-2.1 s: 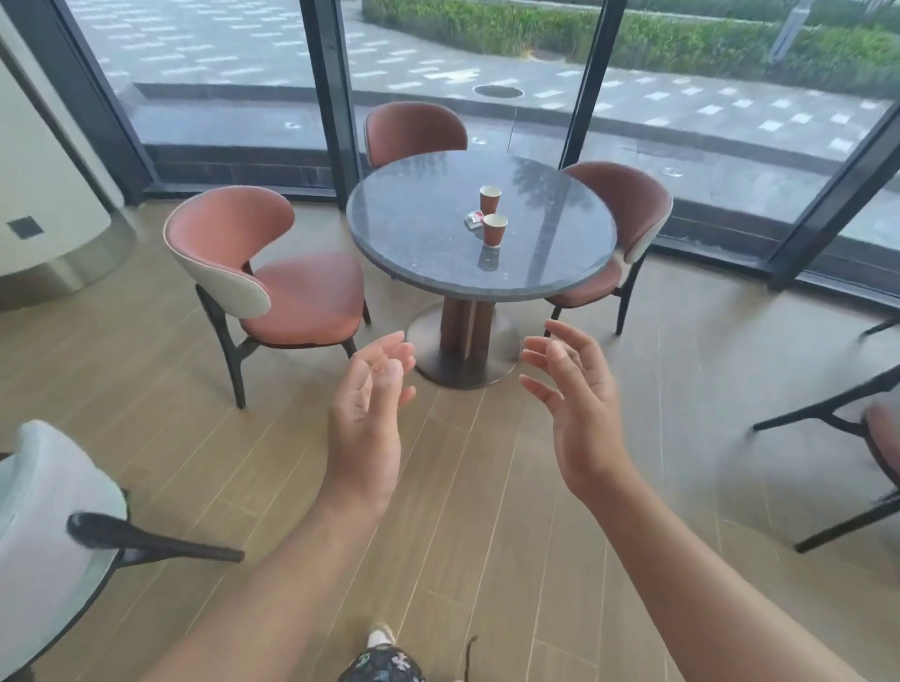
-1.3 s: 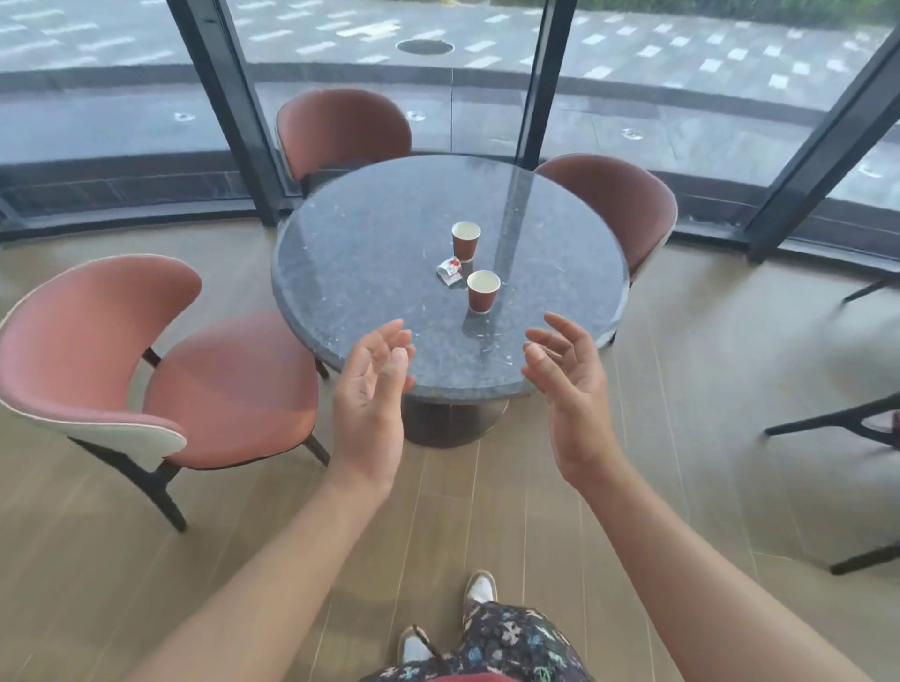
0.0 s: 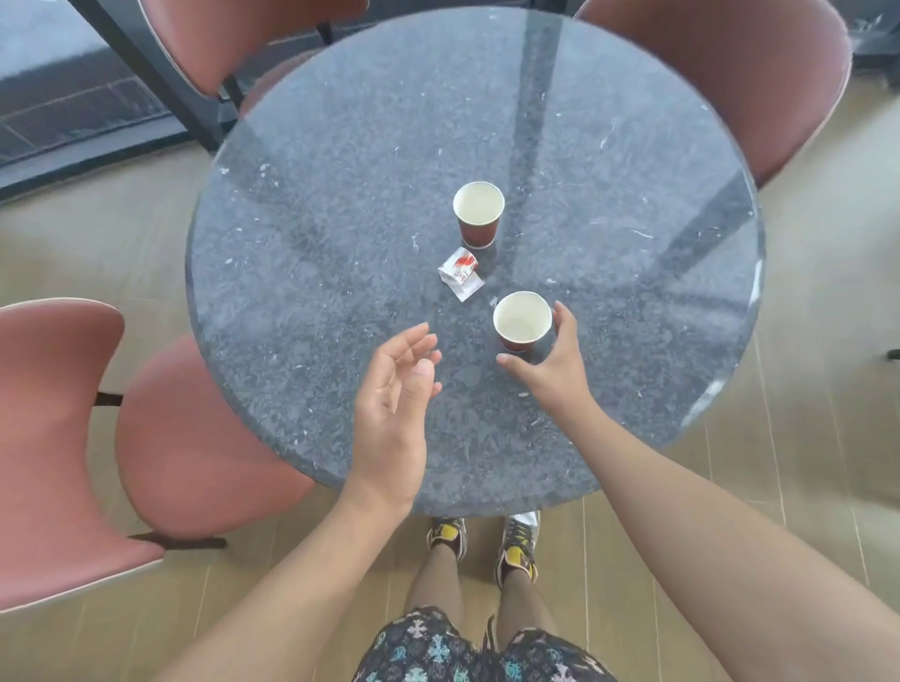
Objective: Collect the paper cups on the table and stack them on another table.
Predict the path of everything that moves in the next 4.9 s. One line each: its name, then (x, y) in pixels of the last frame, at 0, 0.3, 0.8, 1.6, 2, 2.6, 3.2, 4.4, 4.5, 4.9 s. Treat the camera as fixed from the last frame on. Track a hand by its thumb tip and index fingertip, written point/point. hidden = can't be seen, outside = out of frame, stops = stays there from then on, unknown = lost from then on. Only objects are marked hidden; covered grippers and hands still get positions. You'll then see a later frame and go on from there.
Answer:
red paper cup: (523, 325) (533, 308) (688, 219) (681, 198) (732, 205) outside hidden hidden hidden hidden
red paper cup: (478, 214) (478, 214) (478, 214) (478, 211) (513, 170) outside hidden hidden hidden hidden
left hand: (427, 359)/(428, 328) (427, 355)/(425, 327) (490, 292)/(474, 248) (505, 233)/(459, 201) (543, 200)/(502, 155) outside unknown
right hand: (494, 359)/(548, 308) (504, 326)/(543, 296) (624, 246)/(693, 182) (635, 212)/(697, 179) (682, 216)/(744, 186) outside unknown

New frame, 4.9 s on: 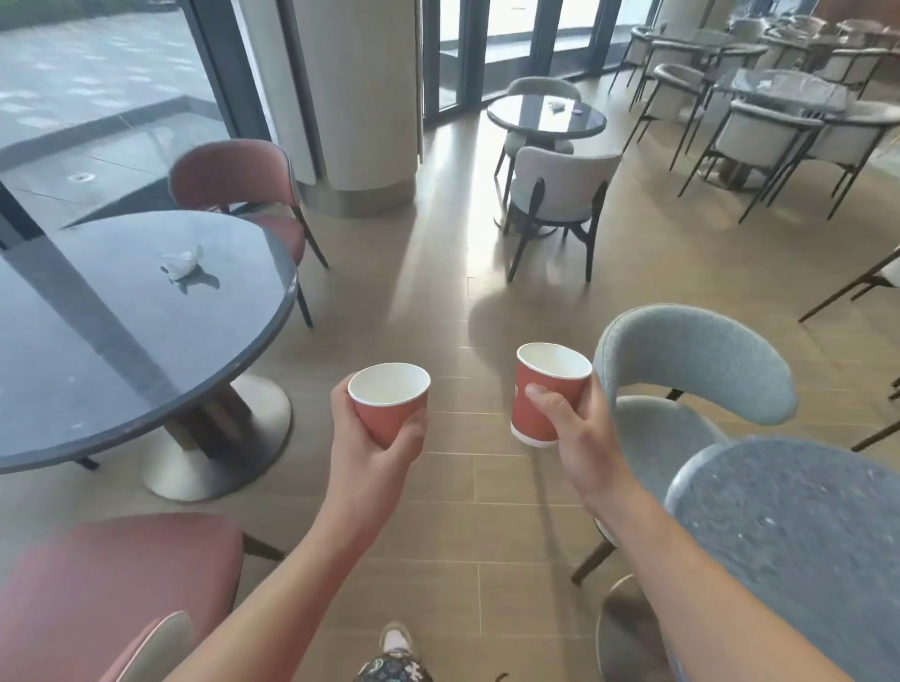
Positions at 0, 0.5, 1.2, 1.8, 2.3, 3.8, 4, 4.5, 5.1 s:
red paper cup: (548, 392) (515, 211) (592, 126) (661, 97) (701, 77) (711, 33) (706, 31) (694, 19) (668, 12)
red paper cup: (390, 402) (420, 200) (531, 113) (611, 87) (657, 65) (684, 26) (683, 24) (672, 15) (649, 9)
left hand: (422, 415)/(381, 374) (437, 206)/(416, 187) (543, 118)/(529, 106) (620, 88)/(608, 84) (665, 66)/(657, 61) (689, 28)/(683, 24) (688, 25)/(682, 22) (677, 17)/(671, 13) (651, 14)/(650, 6)
right hand: (528, 387)/(539, 360) (501, 203)/(520, 190) (584, 118)/(598, 115) (654, 89)/(669, 91) (696, 71)/(706, 71) (707, 29)/(711, 30) (703, 28)/(705, 30) (691, 16)/(693, 18) (667, 8)/(667, 12)

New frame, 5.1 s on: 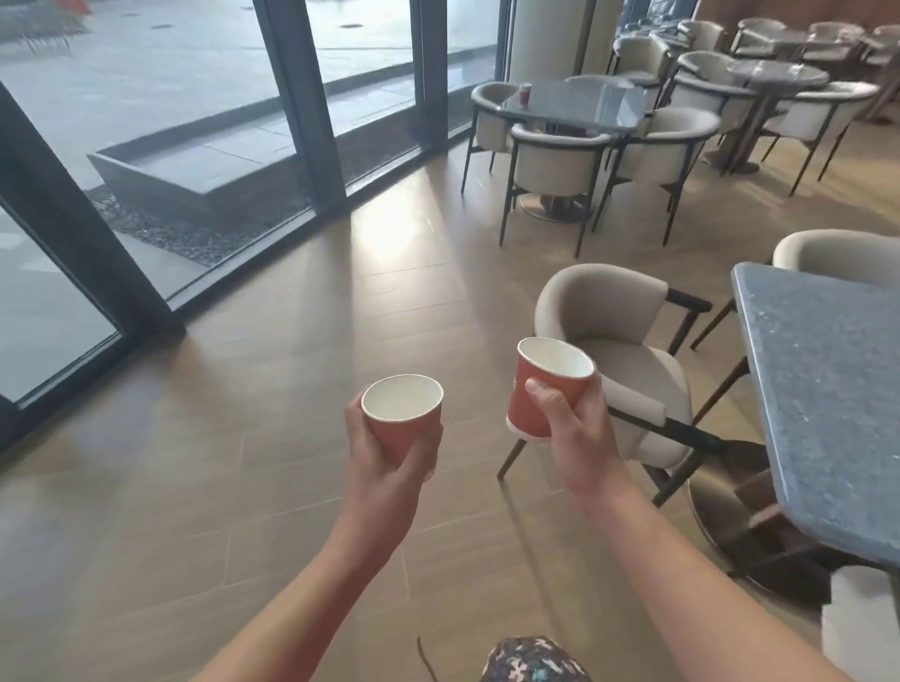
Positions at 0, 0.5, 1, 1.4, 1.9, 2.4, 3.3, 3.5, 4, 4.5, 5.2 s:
red paper cup: (548, 387) (515, 199) (501, 133) (482, 86) (487, 69) (490, 55) (507, 45) (517, 45) (529, 52) (528, 73) (525, 73)
red paper cup: (402, 415) (437, 219) (441, 143) (432, 93) (447, 74) (455, 53) (480, 40) (491, 40) (510, 44) (513, 46) (519, 46)
left hand: (427, 434)/(405, 401) (453, 223)/(437, 200) (454, 142)/(440, 131) (441, 95)/(432, 85) (455, 72)/(447, 67) (461, 52)/(454, 50) (484, 44)/(482, 43) (495, 44)/(493, 42) (512, 50)/(513, 48) (514, 50)/(517, 50) (520, 53)/(523, 51)
right hand: (532, 383)/(540, 358) (506, 200)/(510, 197) (492, 133)/(502, 134) (475, 84)/(488, 91) (480, 69)/(494, 72) (485, 54)/(496, 58) (504, 45)/(516, 51) (513, 45)/(525, 53) (524, 58)/(538, 56) (522, 77)/(537, 78) (525, 69)/(539, 72)

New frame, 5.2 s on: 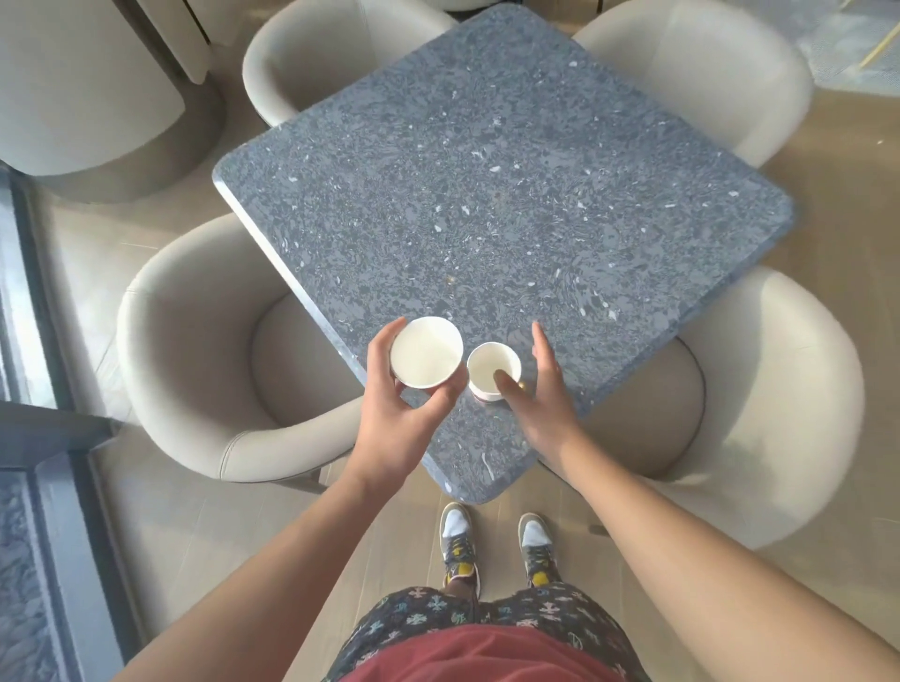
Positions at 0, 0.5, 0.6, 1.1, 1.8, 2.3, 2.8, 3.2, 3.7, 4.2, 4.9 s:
red paper cup: (426, 357) (491, 355) (492, 359) (493, 372) (592, 425) (760, 516) hidden hidden hidden hidden hidden
left hand: (462, 376)/(414, 323) (516, 378)/(482, 325) (515, 384)/(482, 330) (504, 390)/(481, 341) (593, 302)/(601, 259) outside unknown
right hand: (489, 367)/(531, 315) (584, 348)/(611, 316) (587, 352)/(614, 321) (603, 367)/(626, 339) (802, 355)/(759, 326) outside unknown

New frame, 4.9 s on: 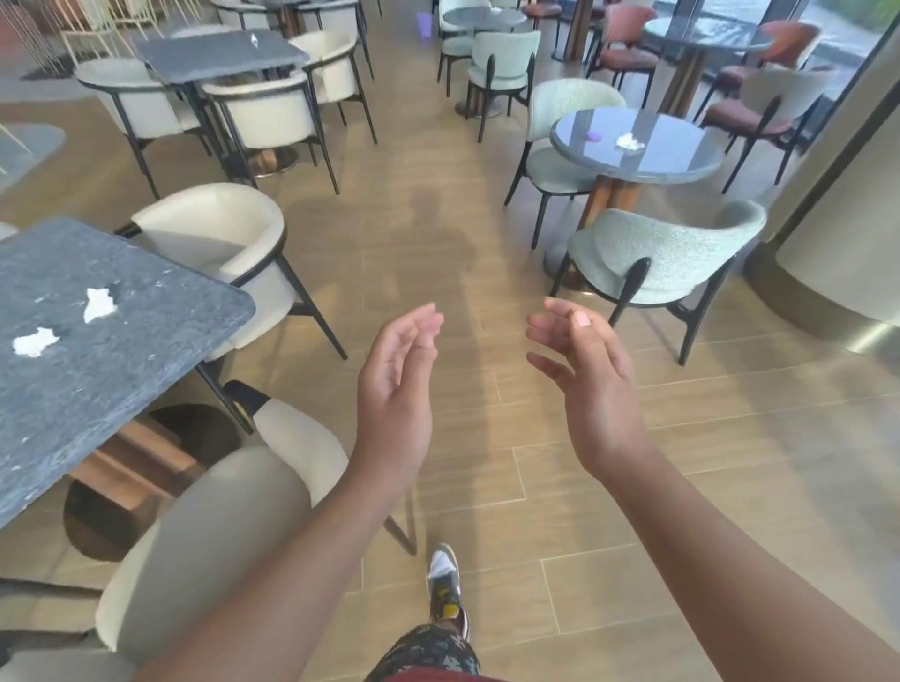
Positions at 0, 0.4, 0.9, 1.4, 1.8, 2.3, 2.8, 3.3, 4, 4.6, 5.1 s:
left hand: (424, 331)/(438, 309) (422, 156)/(431, 147) (460, 63)/(464, 60) (447, 26)/(450, 24) outside outside outside outside outside outside outside
right hand: (574, 317)/(540, 309) (525, 146)/(506, 153) (528, 55)/(514, 60) (498, 23)/(489, 27) outside outside outside outside outside outside outside

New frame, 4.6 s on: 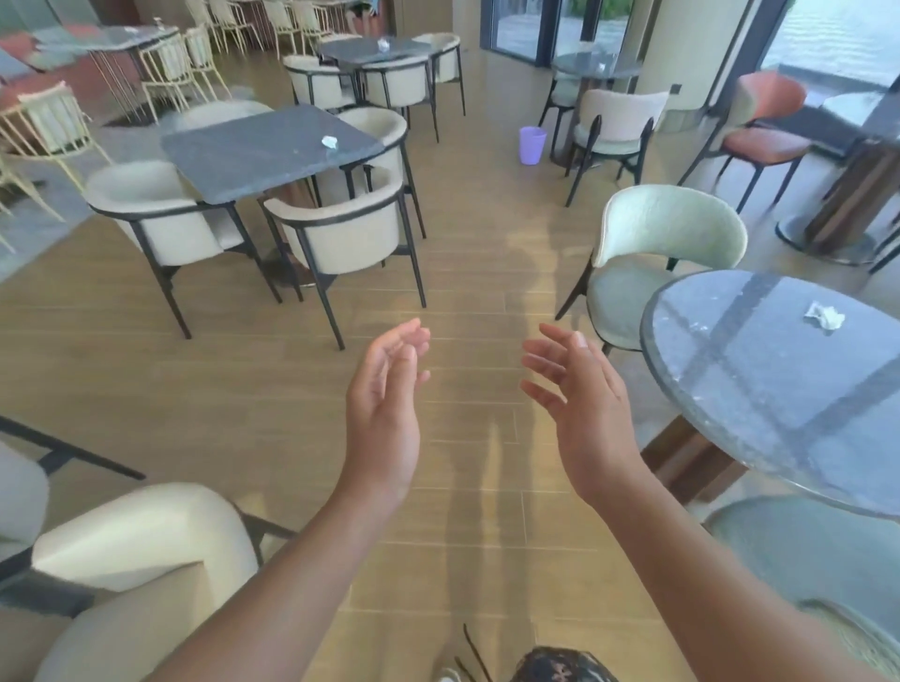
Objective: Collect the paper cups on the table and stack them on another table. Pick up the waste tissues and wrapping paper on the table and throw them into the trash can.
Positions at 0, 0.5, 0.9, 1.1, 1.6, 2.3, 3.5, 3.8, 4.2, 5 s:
left hand: (406, 346)/(422, 326) (446, 167)/(454, 163) (432, 114)/(437, 113) (421, 98)/(426, 97) (407, 62)/(411, 61) (452, 35)/(456, 34) (510, 8)/(513, 9) (528, 3)/(531, 5) (543, 0)/(547, 3) (567, 3)/(570, 6)
right hand: (571, 338)/(537, 327) (524, 173)/(508, 174) (500, 109)/(487, 115) (479, 95)/(469, 100) (455, 60)/(448, 64) (490, 34)/(484, 37) (534, 14)/(531, 18) (551, 7)/(549, 10) (566, 6)/(564, 9) (589, 8)/(588, 11)

